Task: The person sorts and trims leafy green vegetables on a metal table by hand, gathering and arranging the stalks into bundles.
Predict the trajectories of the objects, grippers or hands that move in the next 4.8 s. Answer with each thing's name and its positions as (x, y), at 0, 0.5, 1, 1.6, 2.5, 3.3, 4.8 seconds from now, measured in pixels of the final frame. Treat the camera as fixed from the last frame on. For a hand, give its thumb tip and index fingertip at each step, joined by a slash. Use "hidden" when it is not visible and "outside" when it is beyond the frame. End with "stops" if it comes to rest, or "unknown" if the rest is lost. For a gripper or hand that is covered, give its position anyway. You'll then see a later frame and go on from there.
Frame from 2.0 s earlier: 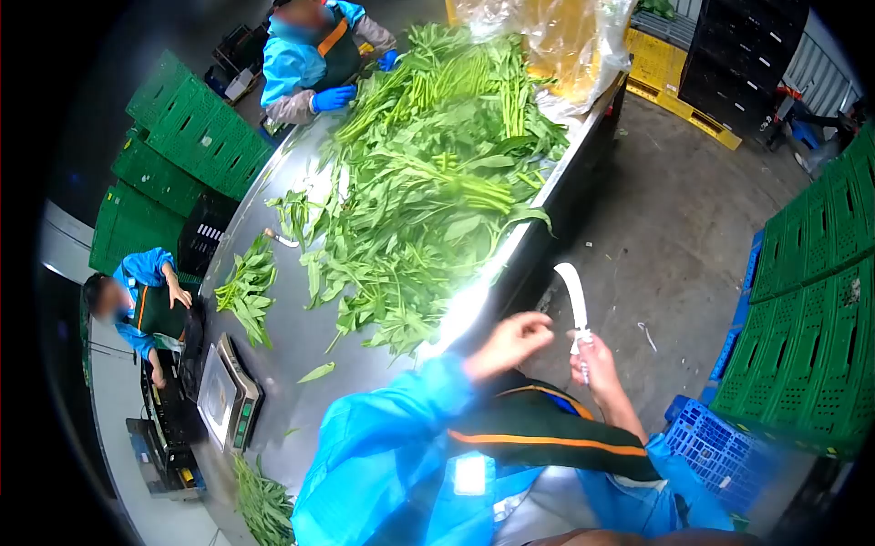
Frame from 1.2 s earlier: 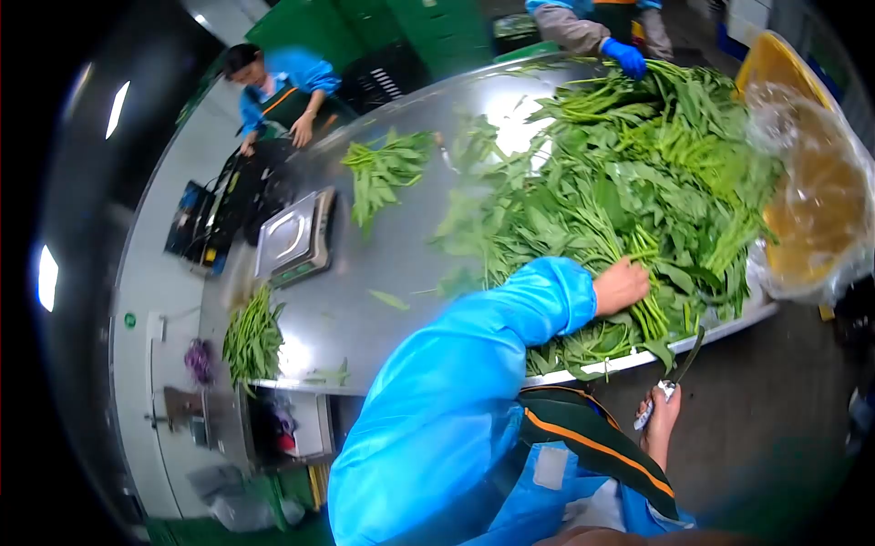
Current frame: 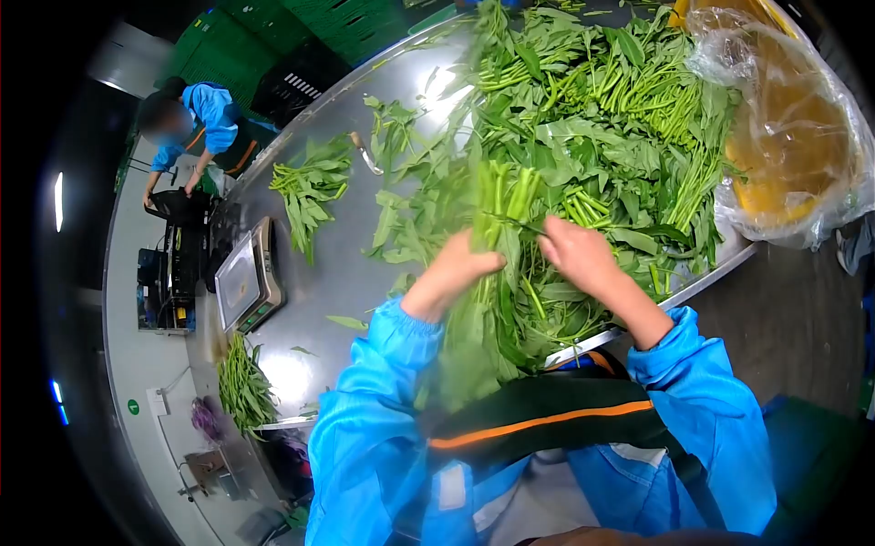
curved knife with white handle: (536, 229) (650, 233) (626, 230) stops
thick bunch of leafy green stalks: (489, 273) (454, 223) (466, 246) (466, 246) hidden hidden hidden
sorted bundle of leafy green stalks: hidden hidden hidden hidden (479, 262) (368, 304) (401, 287)
left hand: (502, 257)/(506, 232) (518, 277)/(551, 248) (485, 333)/(482, 310) (489, 295)/(494, 286) (487, 301)/(493, 299) (424, 323)/(424, 323) (455, 313)/(460, 309)
right hand: (543, 241)/(556, 235) (641, 229)/(647, 217) (537, 269)/(550, 264) (540, 285)/(547, 285) (511, 397)/(507, 393) (502, 316)/(509, 306) (478, 313)/(481, 332)

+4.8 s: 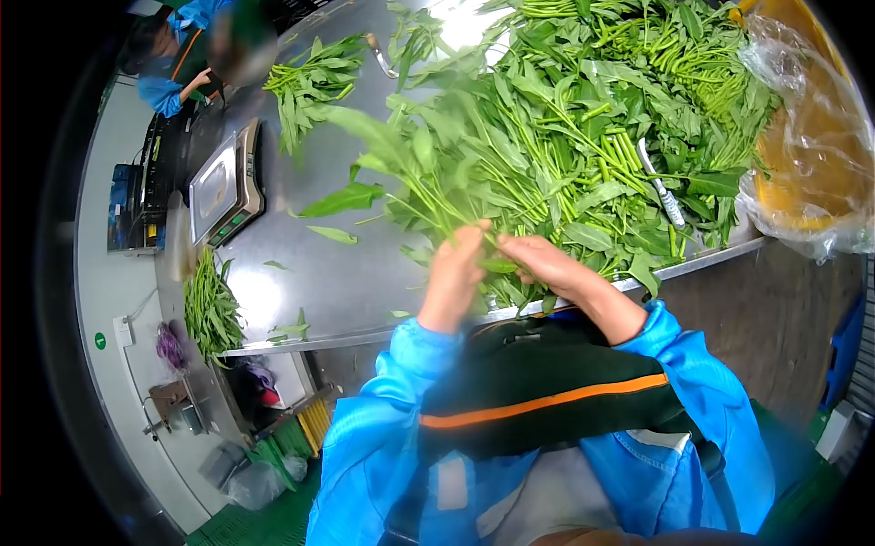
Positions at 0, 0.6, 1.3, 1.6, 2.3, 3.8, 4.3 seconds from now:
sorted bundle of leafy green stalks: (417, 191) (378, 216) (410, 214) (405, 199) (329, 224) (410, 208) (330, 225)
left hand: (477, 230)/(482, 227) (423, 223)/(429, 217) (436, 227)/(445, 227) (455, 218)/(461, 222) (354, 211)/(359, 220) (444, 217)/(448, 218) (353, 224)/(359, 216)
right hand: (503, 235)/(500, 258) (526, 254)/(531, 247) (518, 201)/(530, 199) (515, 205)/(523, 199) (516, 280)/(526, 274) (511, 255)/(517, 250) (540, 304)/(552, 297)

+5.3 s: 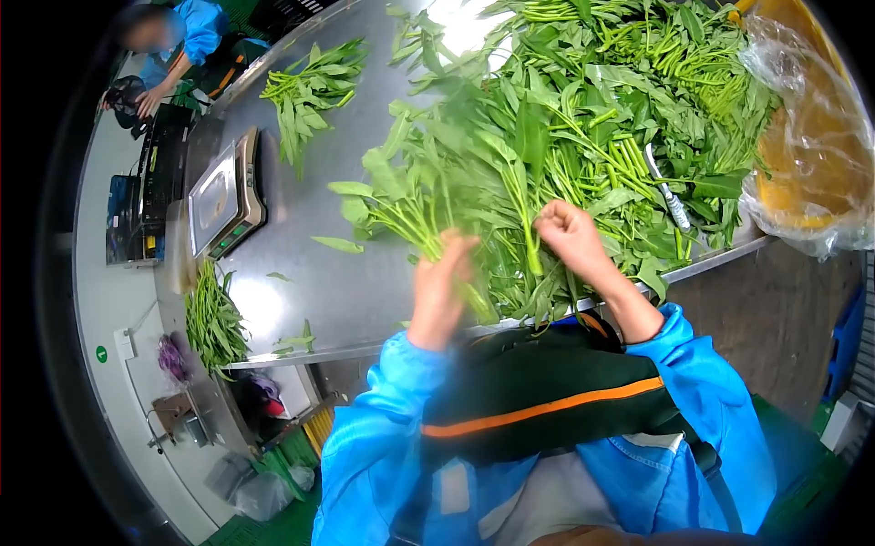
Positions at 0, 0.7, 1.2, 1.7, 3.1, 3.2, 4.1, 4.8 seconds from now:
sorted bundle of leafy green stalks: (417, 221) (453, 211) (413, 215) (407, 218) (424, 208) (442, 208) (429, 213) (424, 221)
left hand: (458, 240)/(458, 232) (501, 249)/(492, 245) (448, 234)/(444, 222) (434, 236)/(433, 230) (471, 224)/(460, 220) (491, 225)/(480, 218) (474, 226)/(475, 221) (459, 238)/(464, 237)
right hand: (536, 222)/(539, 227) (520, 243)/(521, 236) (539, 297)/(541, 284) (593, 187)/(588, 193) (537, 261)/(545, 259) (530, 267)/(540, 265) (521, 276)/(524, 277) (588, 168)/(587, 179)

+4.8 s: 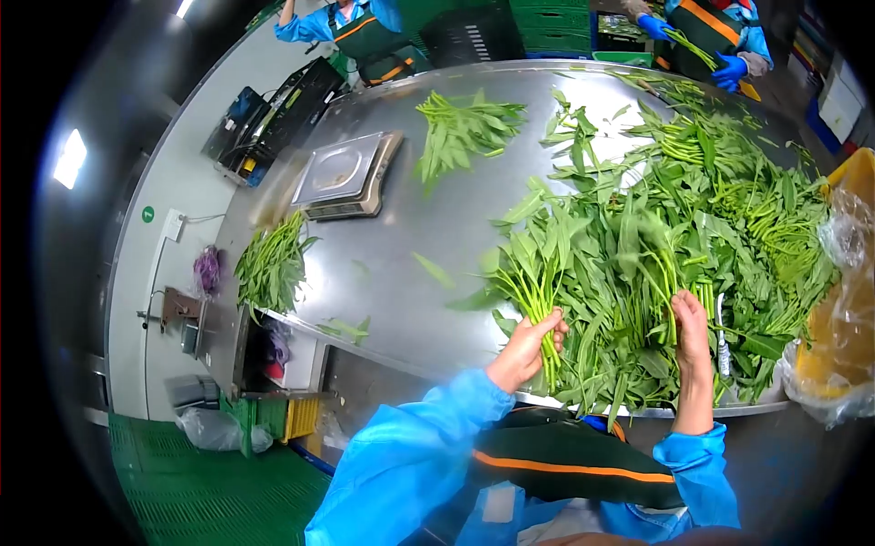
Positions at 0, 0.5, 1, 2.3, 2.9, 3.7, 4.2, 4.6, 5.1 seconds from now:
sorted bundle of leafy green stalks: (536, 287) (540, 277) (577, 282) (520, 271) (508, 279) (541, 296) (539, 276) (550, 273) (575, 290)
left hand: (557, 312)/(560, 313) (564, 307)/(562, 304) (604, 312)/(599, 306) (551, 285)/(548, 281) (528, 284)/(534, 282) (553, 325)/(559, 327) (558, 298)/(560, 295) (571, 300)/(571, 297) (609, 324)/(607, 318)
right hand: (674, 296)/(670, 304) (667, 307)/(665, 308) (618, 338)/(626, 329) (689, 336)/(697, 329) (672, 323)/(681, 312) (642, 301)/(646, 301) (684, 302)/(695, 305) (671, 314)/(684, 314) (639, 336)/(645, 334)

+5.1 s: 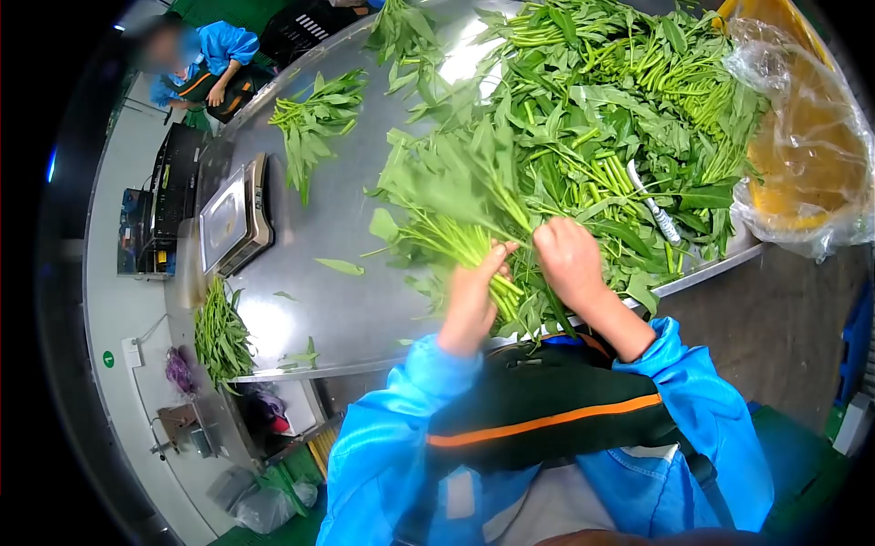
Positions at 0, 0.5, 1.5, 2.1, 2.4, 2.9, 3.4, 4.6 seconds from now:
sorted bundle of leafy green stalks: (448, 229) (453, 231) (421, 234) (415, 241) (438, 240) (417, 217) (373, 233) (411, 232)
left hand: (501, 249)/(499, 241) (497, 245)/(499, 237) (459, 244)/(465, 238) (448, 247)/(451, 243) (467, 255)/(472, 247) (473, 239)/(467, 229) (419, 236)/(422, 232) (454, 252)/(448, 241)
right hand: (545, 244)/(548, 240) (527, 270)/(533, 268) (501, 253)/(507, 249) (535, 289)/(530, 283) (547, 216)/(558, 208) (516, 227)/(527, 224) (582, 215)/(597, 193) (540, 223)/(554, 219)

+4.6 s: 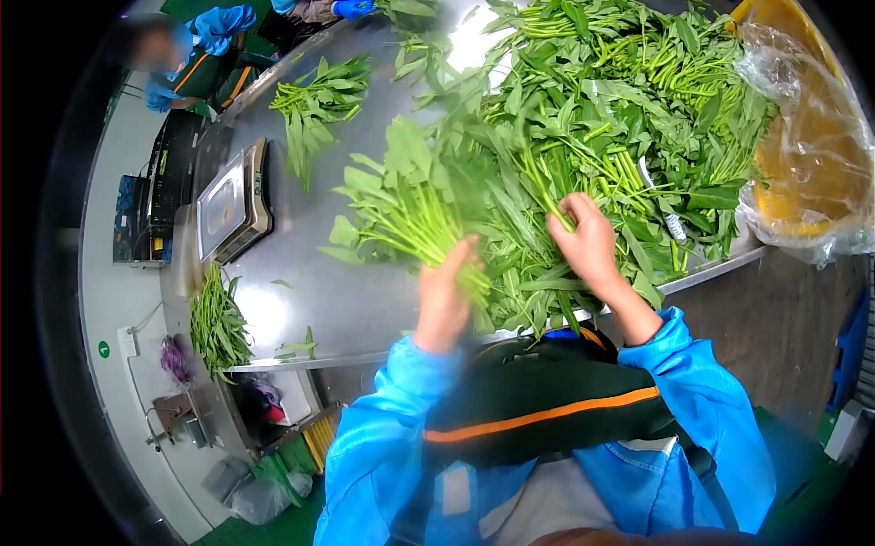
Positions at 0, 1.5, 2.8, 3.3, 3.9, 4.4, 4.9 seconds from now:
sorted bundle of leafy green stalks: (421, 221) (458, 219) (399, 246) (424, 240) (444, 269) (417, 301) (357, 291)
left hand: (466, 243)/(458, 232) (509, 272)/(507, 246) (425, 260)/(426, 247) (449, 263)/(458, 257) (478, 319)/(487, 305) (357, 342)/(353, 317) (311, 339)/(300, 320)
right hand: (553, 217)/(566, 213) (496, 262)/(506, 252) (531, 220)/(529, 196) (534, 228)/(545, 229) (494, 285)/(506, 294) (458, 261)/(434, 264) (425, 249)/(415, 250)

